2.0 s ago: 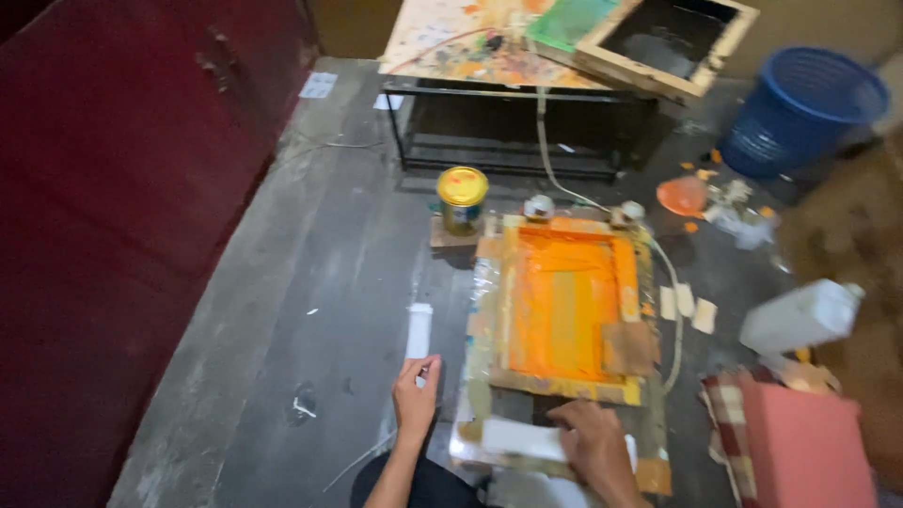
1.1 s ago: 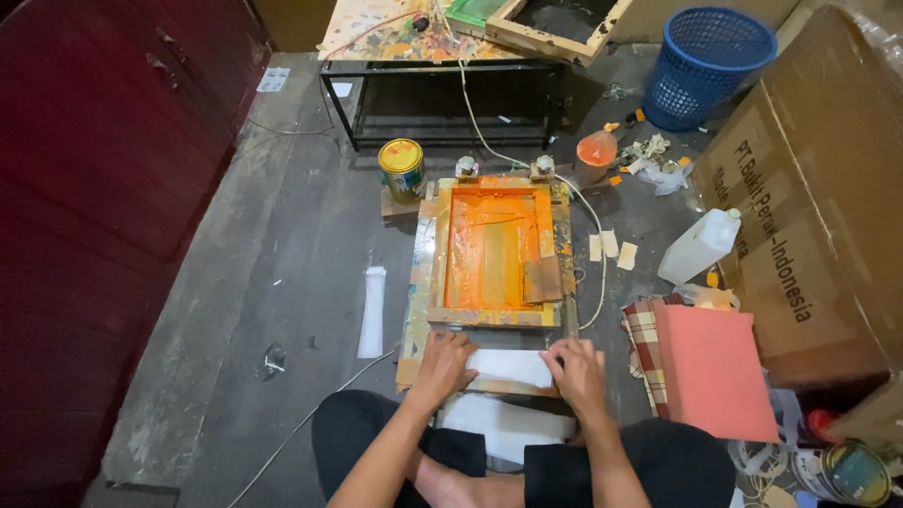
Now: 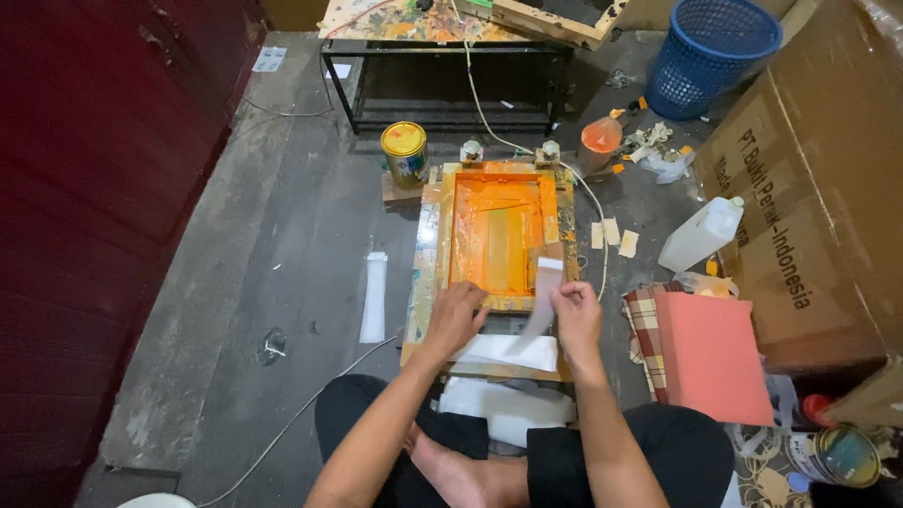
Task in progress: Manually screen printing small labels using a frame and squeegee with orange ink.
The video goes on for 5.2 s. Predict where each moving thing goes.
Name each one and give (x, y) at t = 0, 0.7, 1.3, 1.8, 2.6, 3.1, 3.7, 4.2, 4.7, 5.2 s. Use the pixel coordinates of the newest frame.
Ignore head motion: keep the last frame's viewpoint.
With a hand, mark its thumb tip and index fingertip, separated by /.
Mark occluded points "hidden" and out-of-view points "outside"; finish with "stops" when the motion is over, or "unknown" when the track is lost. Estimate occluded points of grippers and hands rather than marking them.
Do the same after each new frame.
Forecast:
wooden screen printing frame with orange ink: (501, 237) (500, 235) (504, 222) (508, 204) (507, 199) (509, 199) (509, 206) (500, 234) stops
small wooden squeegee: (550, 260) (550, 260) (550, 260) (550, 260) (550, 260) (550, 260) (550, 260) (550, 260) (548, 266) (527, 262)
translucent white label strip: (542, 302) (552, 378) (518, 338) (498, 290) (493, 261) (493, 278) (494, 288) hidden hidden hidden
left hand: (489, 310)/(486, 298) (460, 295)/(462, 294) (454, 286)/(458, 265) (455, 247)/(453, 235) (457, 235)/(455, 223) (459, 239)/(457, 224) (460, 253)/(455, 238) (454, 293)/(460, 286) (460, 309)/(461, 295) (496, 286)/(503, 246)
right hand: (554, 290)/(564, 291) (556, 358)/(549, 344) (526, 340)/(514, 313) (496, 270)/(496, 280) (481, 288)/(482, 260) (494, 295)/(493, 269) (499, 301)/(495, 275) (531, 320)/(526, 305) (558, 267)/(579, 258) (533, 272)/(544, 263)

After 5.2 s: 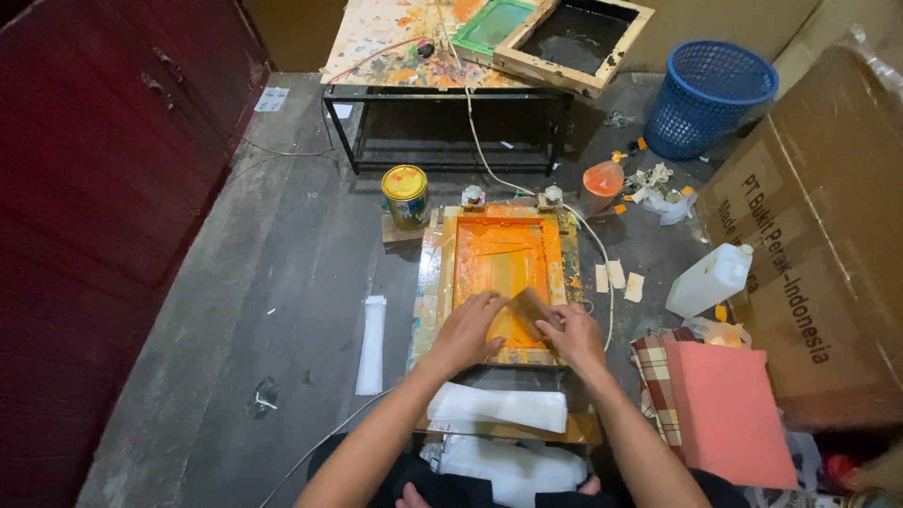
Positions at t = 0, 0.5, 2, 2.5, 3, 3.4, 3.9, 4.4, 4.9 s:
small wooden squeegee: (532, 312) (504, 234) (512, 348) (499, 192) (501, 220) (529, 373) (541, 378) (513, 183) (511, 188)
left hand: (501, 343)/(509, 301) (494, 266)/(492, 264) (495, 322)/(500, 316) (487, 253)/(493, 247) (491, 283)/(490, 283) (497, 339)/(496, 339) (494, 340)/(500, 331) (489, 253)/(494, 241) (489, 266)/(495, 260)
right hand: (539, 326)/(551, 315) (509, 262)/(513, 262) (518, 328)/(505, 314) (508, 254)/(496, 242) (503, 284)/(497, 277) (512, 343)/(503, 342) (510, 339)/(504, 331) (507, 253)/(495, 238) (510, 274)/(498, 264)

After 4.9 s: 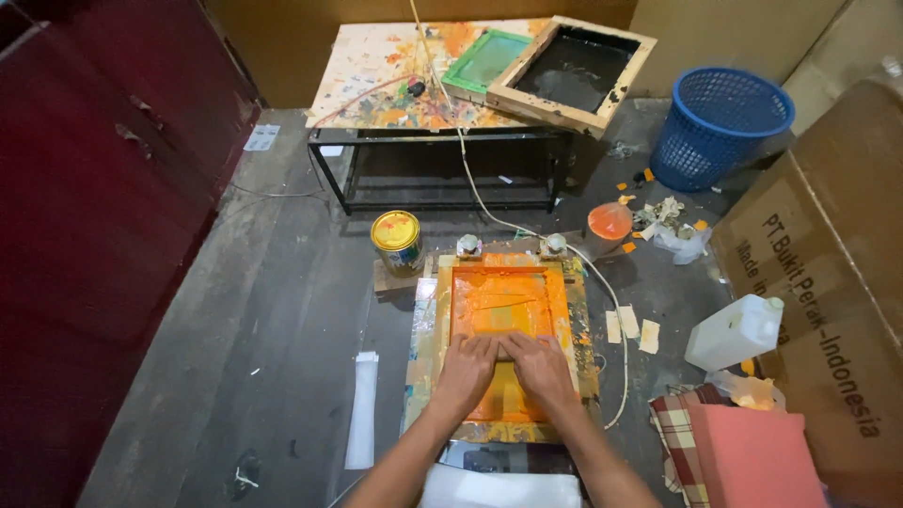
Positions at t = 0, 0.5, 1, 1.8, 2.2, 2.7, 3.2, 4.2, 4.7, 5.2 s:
small wooden squeegee: (502, 351) (518, 451) (518, 475) (500, 341) (504, 397) (513, 464) (520, 453) (501, 374) (521, 482) (518, 455)
left hand: (490, 351)/(497, 342) (508, 451)/(505, 444) (505, 468)/(502, 463) (491, 343)/(491, 333) (491, 400)/(491, 395) (505, 467)/(503, 459) (509, 449)/(513, 432) (491, 376)/(498, 364) (511, 487)/(511, 478) (504, 458)/(509, 437)
right hand: (514, 355)/(500, 341) (528, 456)/(516, 446) (520, 494)/(513, 487) (506, 347)/(498, 331) (510, 403)/(505, 394) (518, 476)/(508, 450) (521, 472)/(514, 465) (513, 377)/(498, 361) (524, 482)/(517, 465) (520, 464)/(513, 452)

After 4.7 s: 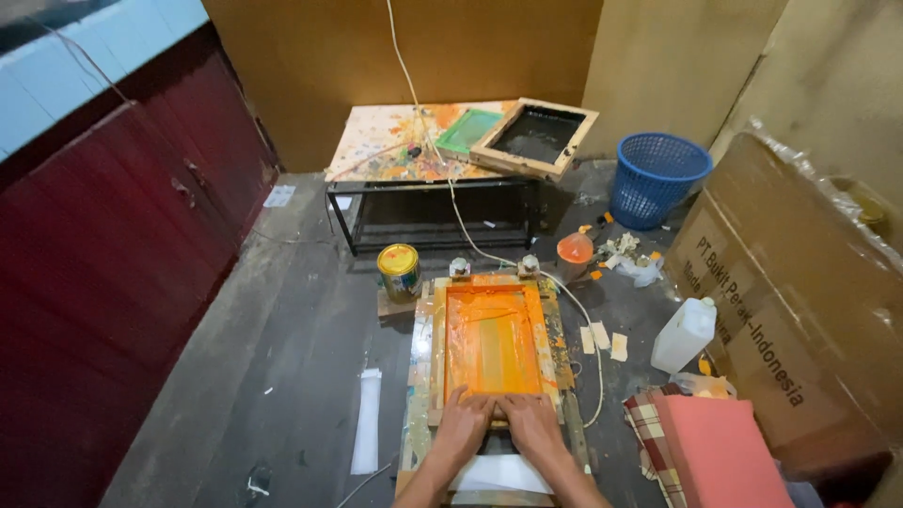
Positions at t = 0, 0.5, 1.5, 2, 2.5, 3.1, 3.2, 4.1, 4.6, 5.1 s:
small wooden squeegee: (498, 411) (494, 384) (484, 333) (494, 405) (495, 407) (483, 322) (483, 323) (498, 429) (494, 371) (487, 318)
left hand: (490, 411)/(490, 407) (484, 389)/(488, 373) (476, 336)/(481, 326) (488, 408)/(487, 404) (490, 408)/(488, 404) (474, 326)/(475, 320) (474, 327)/(475, 322) (492, 436)/(491, 437) (482, 377)/(483, 364) (480, 320)/(480, 317)
right hand: (500, 411)/(496, 403) (495, 385)/(491, 382) (488, 337)/(483, 328) (496, 406)/(490, 400) (495, 410)/(493, 411) (485, 322)/(478, 311) (486, 324)/(480, 315) (501, 432)/(495, 421) (497, 370)/(490, 361) (489, 318)/(483, 310)

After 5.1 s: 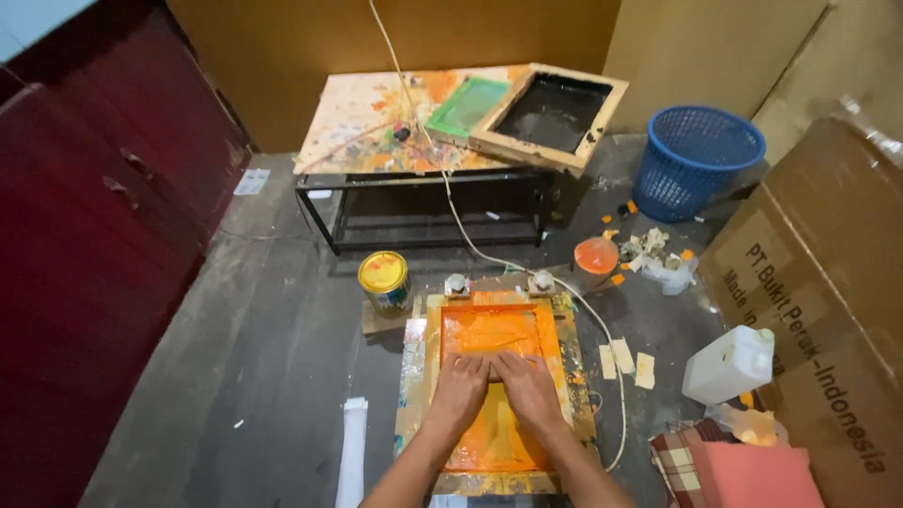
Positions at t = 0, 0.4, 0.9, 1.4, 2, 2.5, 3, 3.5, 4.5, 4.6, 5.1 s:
small wooden squeegee: (494, 373) (499, 426) outside outside (487, 378) (495, 469) outside (511, 464) outside outside outside
left hand: (484, 373)/(484, 366) (489, 419)/(490, 415) outside (492, 499)/(493, 485) (479, 377)/(484, 367) (485, 450)/(491, 438) outside/(506, 500) (496, 437)/(502, 424) (497, 489)/(499, 483) (499, 507)/(499, 504) outside
right hand: (496, 377)/(488, 363) (503, 422)/(497, 409) outside outside/(501, 507) (502, 380)/(485, 357) (509, 450)/(496, 434) outside (521, 437)/(502, 422) (520, 484)/(505, 470) (524, 501)/(506, 492) outside

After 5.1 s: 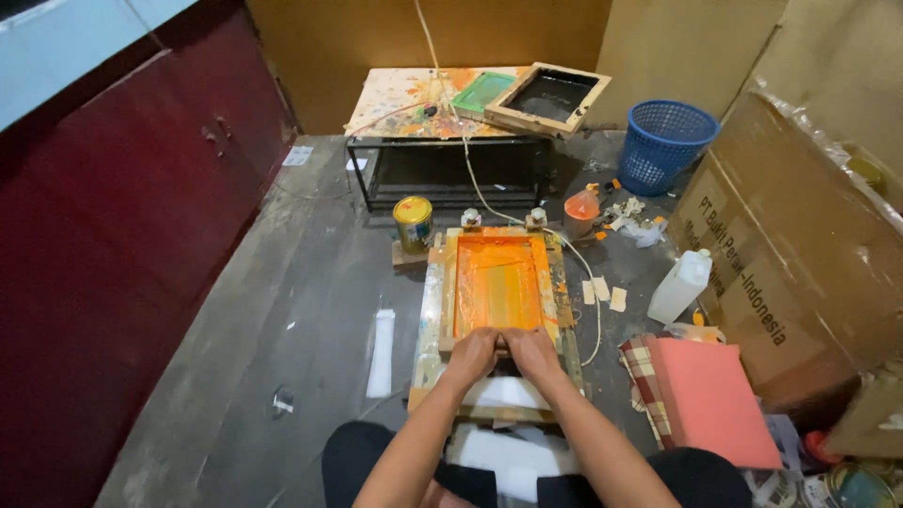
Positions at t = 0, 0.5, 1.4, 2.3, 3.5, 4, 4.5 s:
wooden screen printing frame with orange ink: (497, 286) (497, 286) (497, 286) (497, 286) (502, 284) (501, 271) (508, 265)
small wooden squeegee: (501, 343) (517, 386) (536, 274) (517, 274) (470, 242) stops
left hand: (493, 357)/(496, 341) (495, 374)/(490, 344) (462, 345)/(461, 322) (450, 346)/(453, 330) (450, 334)/(448, 320) (444, 315)/(445, 299) (450, 300)/(449, 288)
right hand: (508, 338)/(502, 345) (517, 347)/(510, 353) (543, 316)/(552, 315) (547, 314)/(563, 314) (538, 329)/(540, 325) (496, 342)/(504, 337) (494, 341)/(496, 339)

